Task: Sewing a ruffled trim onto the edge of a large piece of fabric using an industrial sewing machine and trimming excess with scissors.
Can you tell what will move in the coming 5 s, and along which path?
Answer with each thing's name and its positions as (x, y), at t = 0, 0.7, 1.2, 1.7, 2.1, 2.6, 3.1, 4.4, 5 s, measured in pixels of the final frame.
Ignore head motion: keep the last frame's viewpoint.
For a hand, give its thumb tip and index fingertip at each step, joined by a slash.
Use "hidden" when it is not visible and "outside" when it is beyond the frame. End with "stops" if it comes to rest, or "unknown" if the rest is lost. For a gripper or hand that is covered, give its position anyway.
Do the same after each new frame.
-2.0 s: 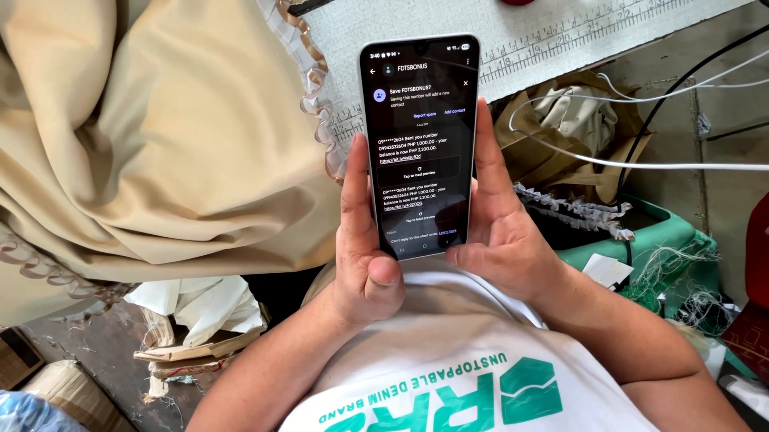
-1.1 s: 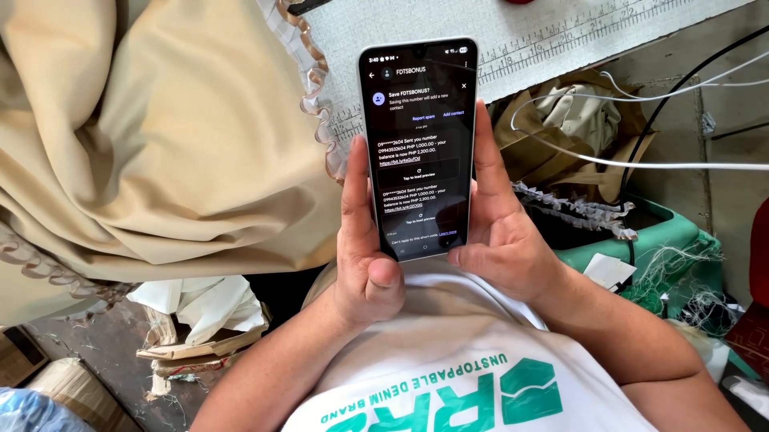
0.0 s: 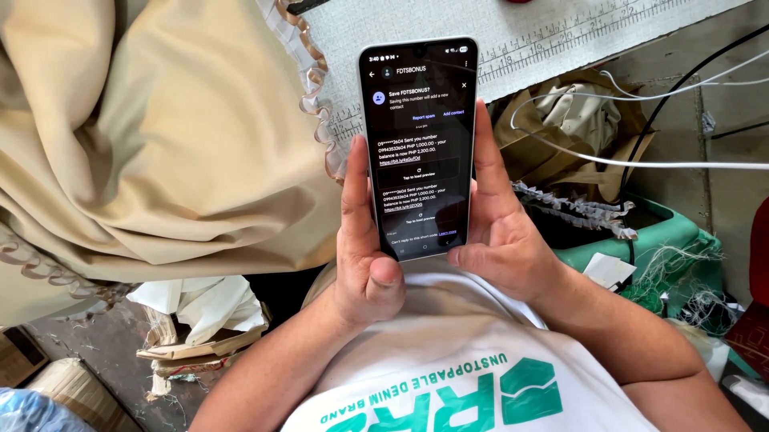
right hand: (444, 251)/(481, 108) (433, 249)/(481, 105) (447, 253)/(479, 108) (446, 251)/(477, 108) (451, 242)/(476, 107) (448, 238)/(478, 106) (448, 238)/(478, 107) (444, 206)/(478, 112) (457, 203)/(492, 87)

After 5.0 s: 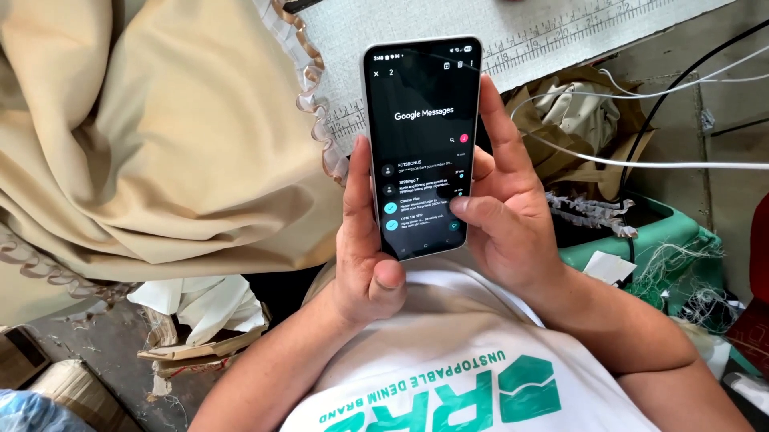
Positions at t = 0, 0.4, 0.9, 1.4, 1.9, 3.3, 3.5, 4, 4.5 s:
left hand: (387, 272)/(361, 143) (387, 272)/(361, 143) (388, 271)/(358, 146) (387, 274)/(359, 146) (401, 279)/(364, 152) (397, 284)/(359, 156) (374, 265)/(347, 143) (382, 270)/(351, 142) (381, 264)/(354, 143)
right hand: (454, 200)/(488, 84) (447, 200)/(485, 87) (469, 182)/(481, 85) (447, 191)/(481, 88) (499, 103)/(496, 40) (469, 188)/(473, 129) (450, 242)/(458, 129) (442, 257)/(469, 132) (450, 256)/(471, 135)

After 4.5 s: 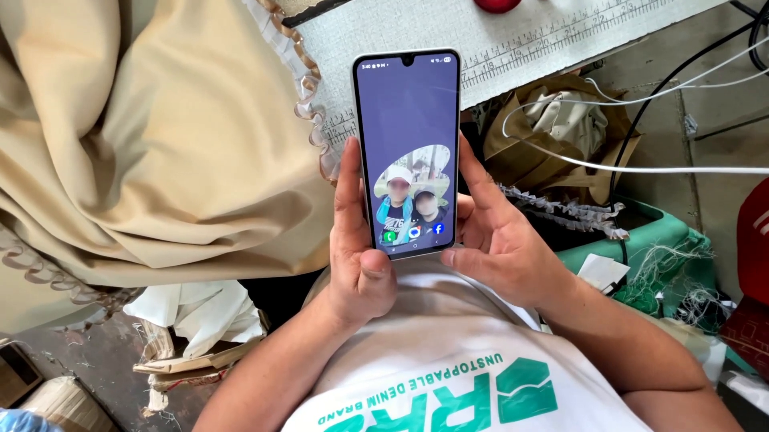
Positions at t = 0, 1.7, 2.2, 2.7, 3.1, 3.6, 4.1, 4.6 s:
smartphone with white edges: (408, 154) (569, 289) outside outside hidden hidden hidden hidden
white and tan ruffled trim: (320, 138) (320, 138) (320, 138) (320, 138) (320, 138) (380, 158) (352, 125) (379, 121)
left hand: (374, 259)/(347, 147) (505, 353)/(527, 243) (568, 388)/(601, 333) (555, 386)/(587, 333) (301, 243)/(281, 201) (251, 171)/(217, 110) (260, 165)/(166, 66) (295, 130)/(218, 76)
right hand: (441, 253)/(458, 139) (619, 285)/(619, 219) outside outside (452, 274)/(449, 250) (345, 250)/(340, 258) (264, 97)/(220, 57) (299, 86)/(258, 88)

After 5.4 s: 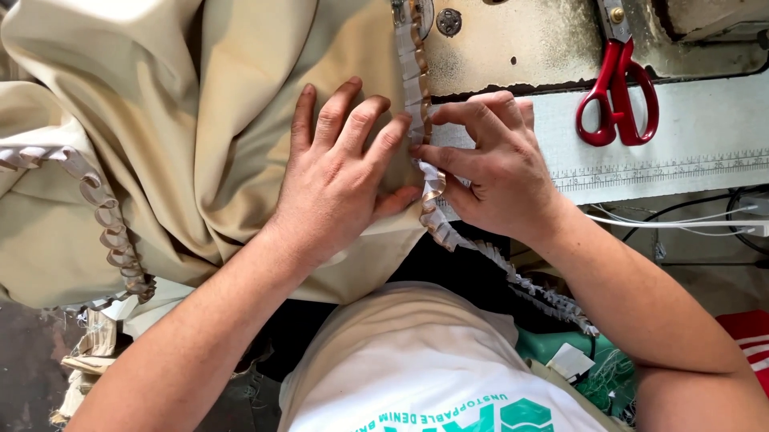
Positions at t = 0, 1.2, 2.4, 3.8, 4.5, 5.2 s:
large beige fabric: (210, 150) (205, 131) (205, 112) (194, 143) (202, 139) (206, 132)
white and tan ruffled trim: (431, 186) (412, 172) (424, 167) (448, 167) (416, 182) (412, 179)
left hand: (420, 183)/(401, 119) (414, 189)/(404, 132) (409, 151)/(395, 95) (434, 196)/(402, 114) (407, 194)/(400, 95) (411, 186)/(403, 72)
right hand: (448, 159)/(414, 157) (419, 85)/(414, 63) (448, 193)/(459, 152) (441, 124)/(435, 115) (421, 159)/(409, 153) (421, 150)/(408, 151)

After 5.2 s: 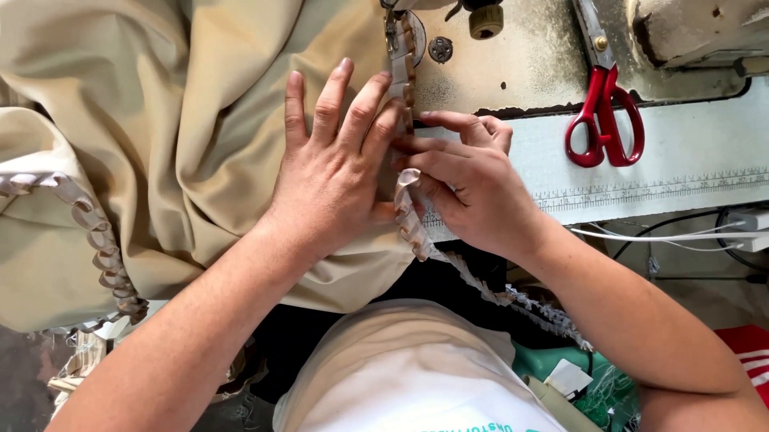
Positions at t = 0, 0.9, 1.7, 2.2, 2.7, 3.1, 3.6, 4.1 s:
large beige fabric: (204, 156) (199, 161) (199, 157) (194, 151) (201, 150) (207, 135) (187, 148) (181, 172)
white and tan ruffled trim: (407, 198) (427, 185) (409, 195) (409, 194) (408, 189) (405, 179) (410, 191) (419, 262)
left hand: (406, 207)/(397, 98) (420, 218)/(383, 71) (417, 214)/(397, 96) (411, 216)/(398, 97) (412, 214)/(397, 97) (412, 198)/(399, 85) (412, 182)/(402, 76) (401, 216)/(359, 143)
right hand: (414, 172)/(402, 173) (439, 147)/(422, 146) (425, 156)/(420, 165) (413, 112)/(411, 94) (411, 121)/(406, 92) (410, 105)/(406, 75) (441, 292)/(476, 278) (425, 409)/(414, 430)

